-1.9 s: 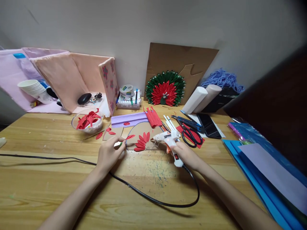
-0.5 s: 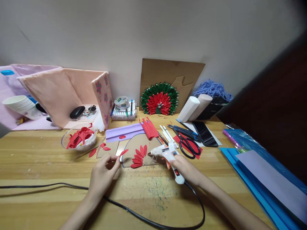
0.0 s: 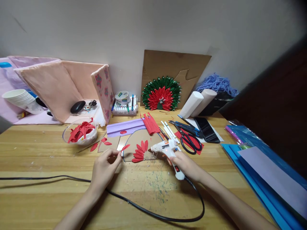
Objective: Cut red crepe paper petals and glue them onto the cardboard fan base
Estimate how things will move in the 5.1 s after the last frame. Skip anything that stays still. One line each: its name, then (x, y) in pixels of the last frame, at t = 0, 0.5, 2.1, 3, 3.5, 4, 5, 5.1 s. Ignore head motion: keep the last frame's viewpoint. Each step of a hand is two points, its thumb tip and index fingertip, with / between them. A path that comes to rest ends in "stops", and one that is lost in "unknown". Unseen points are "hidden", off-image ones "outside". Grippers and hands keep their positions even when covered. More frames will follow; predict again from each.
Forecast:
white hot glue gun: (167, 149) (168, 149) (19, 163) stops
red crepe paper petal: (126, 147) (126, 147) (31, 167) (148, 148) (146, 153) (148, 152) hidden hidden
left hand: (122, 154)/(121, 156) (122, 154)/(121, 156) (20, 187)/(25, 182) (148, 155)/(150, 154) (145, 157)/(147, 157) (145, 158)/(148, 156) (151, 157)/(152, 159) (151, 158)/(152, 159)
right hand: (168, 158)/(172, 166) (169, 157)/(169, 165) (38, 181)/(35, 182) (150, 149)/(150, 147) (151, 154)/(150, 156) (151, 156)/(149, 155) (152, 156)/(151, 160) (153, 156)/(151, 160)

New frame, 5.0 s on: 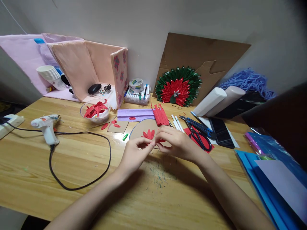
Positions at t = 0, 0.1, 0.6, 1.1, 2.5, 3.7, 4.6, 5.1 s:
left hand: (156, 143)/(157, 144) (156, 143)/(157, 145) (153, 139)/(153, 140) (153, 139)/(153, 138) (148, 138)/(149, 138) (149, 141)/(150, 142) (148, 140)/(148, 144) (148, 140)/(148, 144)
right hand: (158, 142)/(156, 145) (158, 142)/(156, 145) (156, 134)/(158, 139) (156, 134)/(157, 137) (158, 136)/(156, 136) (156, 136)/(155, 139) (156, 139)/(156, 141) (157, 138)/(157, 139)

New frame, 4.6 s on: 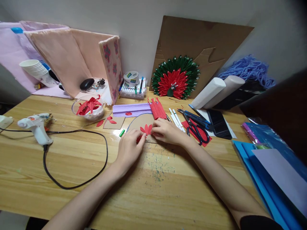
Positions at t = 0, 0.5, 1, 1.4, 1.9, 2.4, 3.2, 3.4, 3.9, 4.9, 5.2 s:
red crepe paper sheet: (157, 109) (157, 109) (157, 109) (157, 109) (157, 109) (157, 109) (157, 109) (157, 109) (157, 109) (159, 109) (165, 107)
left hand: (145, 135)/(145, 140) (145, 136)/(145, 140) (152, 142)/(155, 132) (152, 142)/(154, 133) (151, 143)/(154, 135) (152, 143)/(155, 136) (139, 132)/(143, 127) (139, 132)/(142, 127) (144, 136)/(144, 127) (158, 106)/(149, 110) (164, 107)/(165, 107)
right hand: (153, 134)/(153, 136) (154, 133)/(154, 134) (161, 130)/(159, 132) (160, 130)/(156, 132) (159, 127)/(156, 128) (158, 127)/(156, 129) (154, 133)/(153, 134) (154, 134)/(154, 135) (159, 121)/(156, 120) (178, 121)/(178, 122) (186, 113)/(182, 116)

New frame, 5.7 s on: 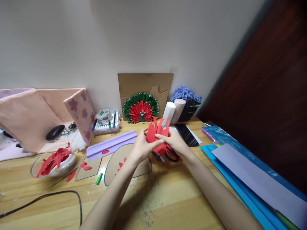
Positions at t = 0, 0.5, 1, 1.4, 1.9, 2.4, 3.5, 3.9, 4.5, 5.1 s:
red crepe paper sheet: (157, 133) (156, 140) (157, 138) (159, 137) (143, 136) (133, 137) (116, 128) (124, 132) (120, 130) (127, 124)
black-handled scissors: (170, 153) (170, 153) (170, 153) (170, 153) (169, 151) (168, 149) (154, 154) (150, 155) (148, 153) (147, 151)
left hand: (161, 140)/(150, 129) (149, 131)/(146, 128) (144, 133)/(147, 128) (157, 135)/(156, 135) (134, 125)/(136, 125) (128, 123)/(129, 125) (105, 119)/(107, 121) (115, 121)/(118, 125) (113, 120)/(115, 125) (124, 122)/(119, 119)
right hand: (155, 134)/(155, 131) (154, 137)/(157, 136) (157, 135)/(158, 136) (159, 133)/(157, 133) (149, 152)/(147, 153) (170, 151)/(171, 150) (157, 151)/(148, 160) (152, 155)/(148, 163) (145, 157)/(149, 160) (152, 151)/(145, 160)

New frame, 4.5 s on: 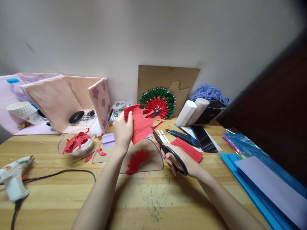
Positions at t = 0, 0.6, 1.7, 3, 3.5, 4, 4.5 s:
red crepe paper sheet: (139, 123) (147, 118) (149, 122) (155, 128) (159, 131) (162, 133) (164, 135)
black-handled scissors: (166, 151) (167, 150) (165, 152) (168, 152) (170, 151) (173, 148) (175, 145)
left hand: (132, 113)/(133, 118) (143, 116)/(139, 112) (139, 117)/(141, 127) (148, 121)/(150, 130) (153, 123)/(153, 132) (156, 125)/(157, 134) (159, 127)/(160, 135)
right hand: (163, 155)/(164, 158) (174, 151)/(161, 157) (171, 148)/(158, 157) (162, 145)/(159, 152) (169, 143)/(163, 152) (174, 140)/(165, 150) (175, 138)/(167, 152)

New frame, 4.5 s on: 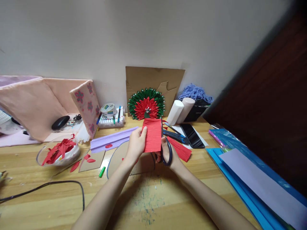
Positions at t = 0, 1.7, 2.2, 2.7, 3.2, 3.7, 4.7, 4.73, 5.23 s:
red crepe paper sheet: (153, 135) (164, 127) (150, 126) (147, 126) (133, 123) (138, 125) (132, 121) (133, 121) (136, 122)
black-handled scissors: (164, 144) (189, 131) (180, 134) (181, 135) (154, 155) (159, 152) (155, 150) (155, 150) (158, 149)
left hand: (148, 127)/(149, 135) (167, 135)/(167, 130) (160, 129)/(157, 131) (157, 130)/(152, 132) (145, 123)/(140, 123) (149, 128)/(148, 133) (143, 122)/(142, 128) (143, 123)/(142, 128) (148, 125)/(145, 134)
right hand: (163, 138)/(157, 152) (171, 129)/(179, 129) (161, 135)/(169, 135) (174, 125)/(171, 133) (156, 149)/(143, 158) (163, 145)/(148, 155) (154, 151)/(149, 156) (155, 151)/(149, 156) (162, 146)/(153, 155)

